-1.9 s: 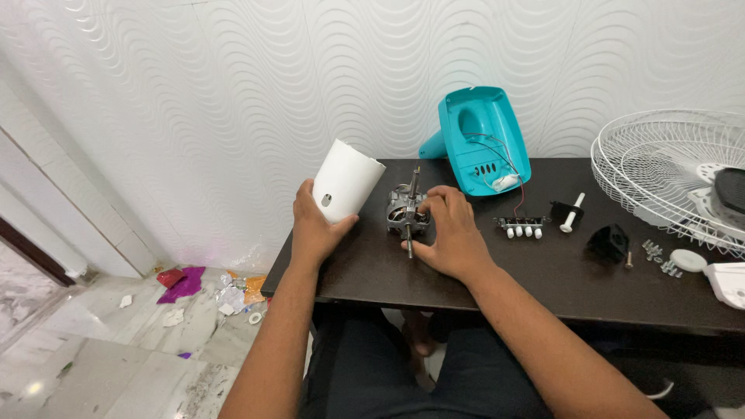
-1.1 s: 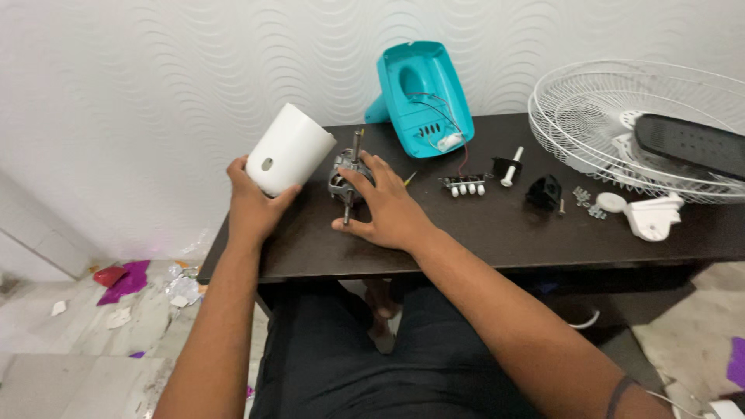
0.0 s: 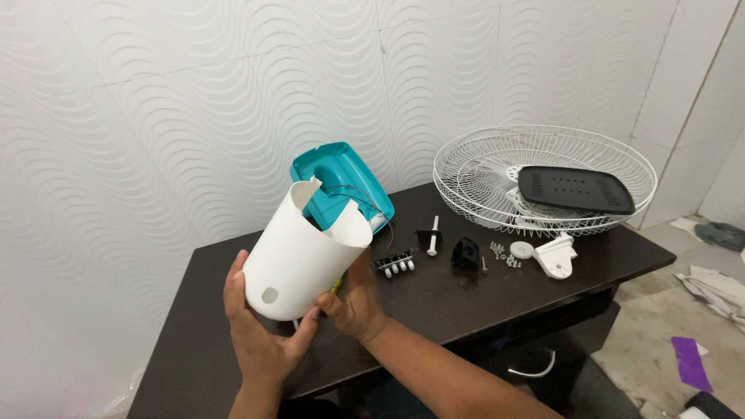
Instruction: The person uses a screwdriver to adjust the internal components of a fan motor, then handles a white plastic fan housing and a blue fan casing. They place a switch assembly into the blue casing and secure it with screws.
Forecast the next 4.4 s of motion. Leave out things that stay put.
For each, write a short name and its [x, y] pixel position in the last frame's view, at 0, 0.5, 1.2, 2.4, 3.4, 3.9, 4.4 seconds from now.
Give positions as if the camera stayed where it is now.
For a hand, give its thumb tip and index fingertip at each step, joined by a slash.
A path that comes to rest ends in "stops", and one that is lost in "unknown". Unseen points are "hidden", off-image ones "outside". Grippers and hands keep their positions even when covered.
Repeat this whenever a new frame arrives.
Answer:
white plastic motor housing: [305, 254] [378, 203] [474, 156] [468, 170] stops
metal fan motor: [283, 287] [285, 285] [279, 283] [251, 279] [247, 279] [247, 275] [255, 274]
teal fan base casing: [343, 180] [343, 180] [343, 180] [331, 188] [314, 229] stops
left hand: [316, 305]/[240, 272] [316, 303]/[256, 261] [294, 306]/[289, 281] [244, 305]/[234, 274] [247, 302]/[234, 283] [255, 297]/[244, 279] [269, 293]/[263, 278]
right hand: [318, 299]/[340, 227] [361, 245]/[421, 205] [467, 170]/[516, 137] [331, 252]/[339, 241] [367, 377]/[370, 366] unknown

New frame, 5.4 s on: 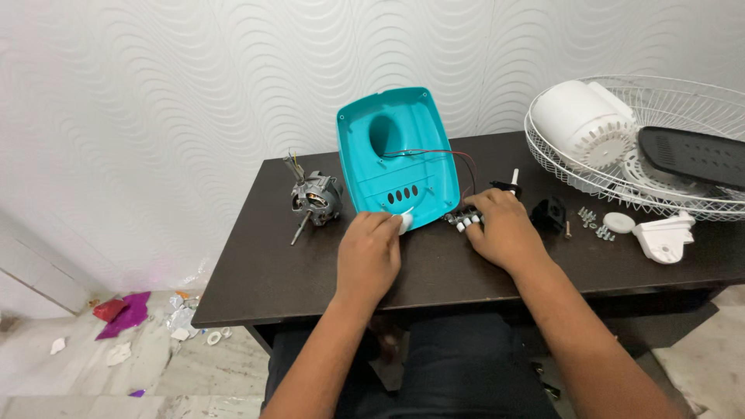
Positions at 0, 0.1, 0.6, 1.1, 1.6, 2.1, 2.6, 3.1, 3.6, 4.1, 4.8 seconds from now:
teal fan base casing: [397, 158] [397, 158] [397, 158] [389, 165] [392, 165] [397, 169] [390, 170] [390, 170] [389, 171] [390, 169] [394, 168]
push-button switch assembly: [466, 218] [465, 220] [472, 210] [430, 201] [408, 193] [399, 206] [397, 200] [397, 200] [395, 203] [387, 204] [395, 205]
white cylindrical capacitor: [404, 221] [383, 232] [356, 255] stops
left hand: [394, 233]/[399, 221] [369, 235]/[368, 227] [325, 224]/[316, 220] [366, 213]/[332, 186] [364, 194]/[358, 179] [380, 198]/[369, 187] [384, 211]/[366, 184] [380, 211]/[364, 184] [366, 196]/[362, 185] [365, 197]/[362, 185] [370, 201]/[364, 187]
right hand: [471, 226]/[469, 203] [469, 227]/[469, 205] [474, 219]/[469, 194] [431, 216]/[435, 192] [420, 204]/[409, 180] [412, 214]/[399, 193] [414, 206]/[409, 169] [433, 189]/[448, 168] [420, 200]/[424, 187] [400, 216]/[395, 193] [410, 213]/[402, 194]

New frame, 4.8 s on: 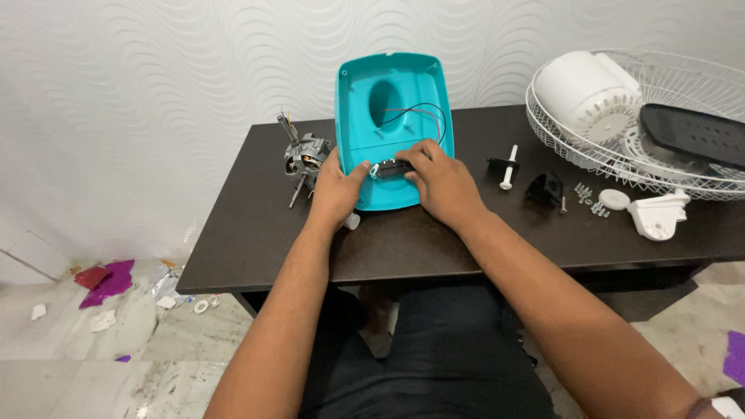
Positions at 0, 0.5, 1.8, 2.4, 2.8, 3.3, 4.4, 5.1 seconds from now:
teal fan base casing: [393, 129] [390, 133] [389, 132] [383, 116] [364, 104] [369, 107] [391, 115] [391, 119]
push-button switch assembly: [392, 169] [392, 171] [397, 169] [397, 150] [383, 139] [390, 144] [404, 155] [403, 159]
yellow screwdriver: hidden hidden hidden hidden [373, 192] [399, 190] hidden hidden
left hand: [367, 165]/[361, 150] [367, 165]/[358, 150] [376, 171]/[360, 147] [372, 161]/[358, 141] [358, 153]/[345, 134] [370, 156]/[353, 135] [380, 162]/[367, 139] [380, 166]/[366, 138]
right hand: [408, 177]/[401, 157] [407, 182]/[400, 158] [420, 170]/[442, 131] [440, 140]/[447, 125] [401, 200]/[397, 190] [419, 193]/[413, 184] [571, 223]/[581, 202] [595, 243]/[601, 226]

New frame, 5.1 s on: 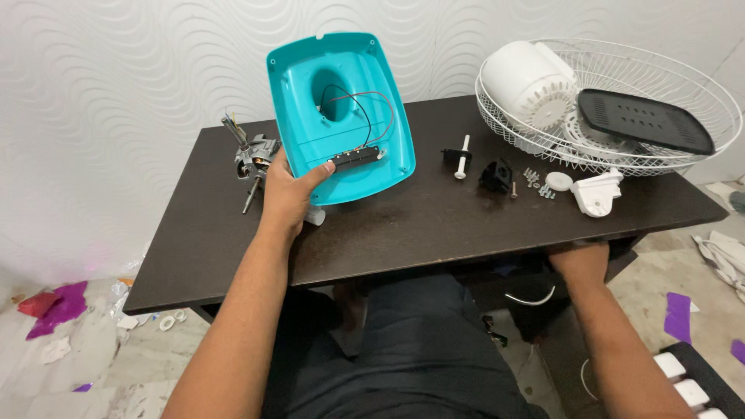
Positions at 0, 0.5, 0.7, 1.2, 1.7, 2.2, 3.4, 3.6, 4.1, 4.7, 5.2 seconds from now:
teal fan base casing: [340, 118] [339, 120] [341, 121] [340, 120] [343, 123] [345, 122] [348, 132] [343, 129] [346, 133] stops
push-button switch assembly: [355, 157] [353, 160] [355, 161] [354, 160] [355, 164] [356, 164] [354, 176] [352, 171] [352, 176] stops
blue patterned cloth: hidden hidden hidden [564, 258] [500, 298] stops
black strap with mount: hidden hidden hidden [549, 289] [542, 354] [516, 333] [297, 390] [306, 388] [400, 355] hidden hidden
right hand: [548, 228]/[553, 211] [528, 228]/[554, 204] [529, 215]/[554, 197] [564, 256]/[570, 262] [513, 320]/[506, 323] [534, 307]/[522, 304] [265, 403]/[253, 405] outside [429, 361]/[430, 304] outside/[228, 378] [292, 389]/[277, 370]

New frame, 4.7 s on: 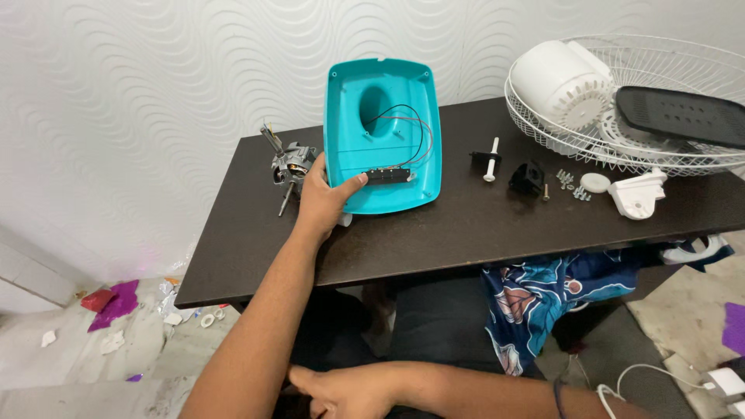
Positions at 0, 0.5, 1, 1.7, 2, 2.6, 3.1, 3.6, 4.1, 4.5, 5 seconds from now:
small metal screw: hidden hidden hidden hidden hidden hidden hidden [586, 202] [504, 185] [432, 171] [414, 177]
right hand: outside/[271, 367] [331, 381]/[316, 363] [401, 255]/[393, 259] [508, 200]/[511, 201] [589, 205]/[594, 200] [600, 208]/[602, 195] [619, 203]/[615, 190] [589, 203]/[598, 196] [616, 187]/[621, 193] [434, 172]/[438, 167] [418, 182]/[422, 171]

